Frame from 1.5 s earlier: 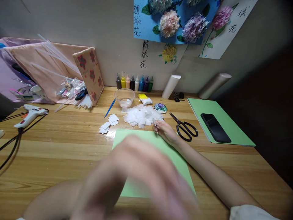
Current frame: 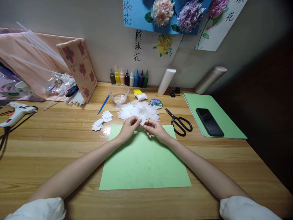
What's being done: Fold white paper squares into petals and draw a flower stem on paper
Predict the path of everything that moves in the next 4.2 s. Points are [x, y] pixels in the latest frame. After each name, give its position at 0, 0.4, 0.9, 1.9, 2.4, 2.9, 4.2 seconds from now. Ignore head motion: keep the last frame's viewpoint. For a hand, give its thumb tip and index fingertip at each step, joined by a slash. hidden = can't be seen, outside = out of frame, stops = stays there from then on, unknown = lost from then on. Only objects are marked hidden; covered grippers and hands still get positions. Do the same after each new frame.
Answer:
white paper square: [107, 114] [107, 114] [107, 114] [106, 112] [106, 110] [142, 130] [142, 125]
left hand: [142, 120]/[140, 125] [144, 123]/[142, 120] [142, 120]/[140, 124] [114, 116]/[110, 113] [107, 113]/[107, 112] [141, 132]/[142, 134] [141, 124]/[140, 119]
right hand: [143, 126]/[144, 127] [144, 125]/[145, 126] [146, 125]/[148, 126] [144, 127]/[139, 127] [143, 128]/[140, 129] [141, 134]/[141, 127] [144, 125]/[143, 127]

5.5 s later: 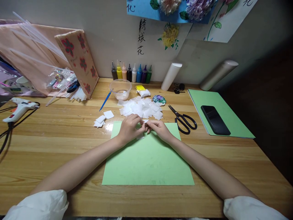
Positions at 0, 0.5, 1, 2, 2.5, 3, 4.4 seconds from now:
left hand: [144, 124]/[143, 125] [142, 117]/[142, 120] [144, 121]/[145, 120] [146, 122]/[147, 116] [146, 122]/[145, 121] [145, 123]/[143, 124] [146, 124]/[145, 124]
right hand: [147, 123]/[144, 129] [147, 123]/[149, 120] [147, 122]/[149, 128] [149, 122]/[150, 126] [147, 122]/[148, 127] [147, 122]/[146, 130] [146, 125]/[146, 130]

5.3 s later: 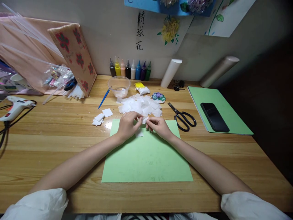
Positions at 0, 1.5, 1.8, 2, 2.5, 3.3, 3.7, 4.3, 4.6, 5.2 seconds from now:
left hand: [142, 118]/[142, 119] [134, 111]/[133, 106] [145, 122]/[149, 116] [145, 122]/[149, 117] [145, 122]/[150, 116] [146, 124]/[149, 120] [144, 123]/[144, 123] [128, 106]/[128, 106] [142, 118]/[144, 118] [145, 121]/[144, 121]
right hand: [145, 121]/[147, 127] [148, 118]/[149, 124] [147, 119]/[146, 123] [147, 119]/[144, 121] [147, 119]/[145, 122] [146, 121]/[145, 125] [145, 123]/[145, 126] [146, 121]/[147, 125] stops

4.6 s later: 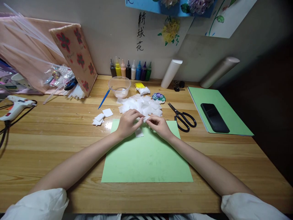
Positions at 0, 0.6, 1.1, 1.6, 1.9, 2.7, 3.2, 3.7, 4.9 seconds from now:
white paper square: [139, 133] [139, 133] [139, 133] [136, 135] [138, 134] [143, 121] [144, 122] [146, 123] [143, 121]
left hand: [142, 118]/[144, 118] [145, 121]/[145, 121] [130, 107]/[131, 107] [127, 109]/[127, 104] [128, 109]/[130, 105] [143, 122]/[141, 127] [143, 122]/[139, 126] [145, 124]/[142, 128] [144, 119]/[141, 126]
right hand: [146, 121]/[146, 124] [146, 122]/[145, 124] [150, 118]/[149, 119] [142, 133]/[141, 132] [143, 131]/[142, 132] [149, 123]/[148, 123] [148, 124]/[147, 123] [149, 122]/[149, 124] [147, 122]/[143, 120]

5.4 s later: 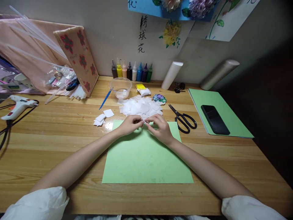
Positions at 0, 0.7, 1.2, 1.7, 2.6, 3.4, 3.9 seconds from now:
white paper square: [145, 122] [147, 122] [151, 117] [147, 121] stops
left hand: [145, 122]/[142, 127] [145, 122]/[142, 128] [135, 112]/[135, 108] [146, 121]/[144, 122] [145, 120]/[146, 123] [147, 120]/[145, 123] [146, 122]/[144, 124]
right hand: [148, 124]/[145, 121] [150, 121]/[150, 122] [152, 117]/[153, 119] [148, 121]/[148, 122] [147, 121]/[148, 120] [149, 120]/[151, 122] [149, 119]/[152, 121]

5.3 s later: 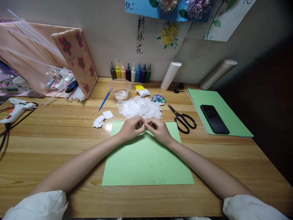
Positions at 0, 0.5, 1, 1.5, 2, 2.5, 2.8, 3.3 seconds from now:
white paper square: [146, 124] [147, 121] [154, 117] hidden hidden hidden hidden hidden
white paper square: [108, 115] [108, 115] [108, 115] [108, 115] [110, 117] [145, 122] stops
left hand: [144, 125]/[144, 126] [144, 124]/[144, 125] [137, 116]/[136, 119] [122, 109]/[124, 108] [113, 115]/[112, 116] [145, 121]/[144, 123] stops
right hand: [145, 124]/[146, 127] [148, 122]/[149, 126] [155, 114]/[156, 120] [150, 122]/[148, 119] [149, 125]/[146, 124] [146, 125]/[144, 128] [148, 121]/[147, 126] [148, 122]/[148, 126]

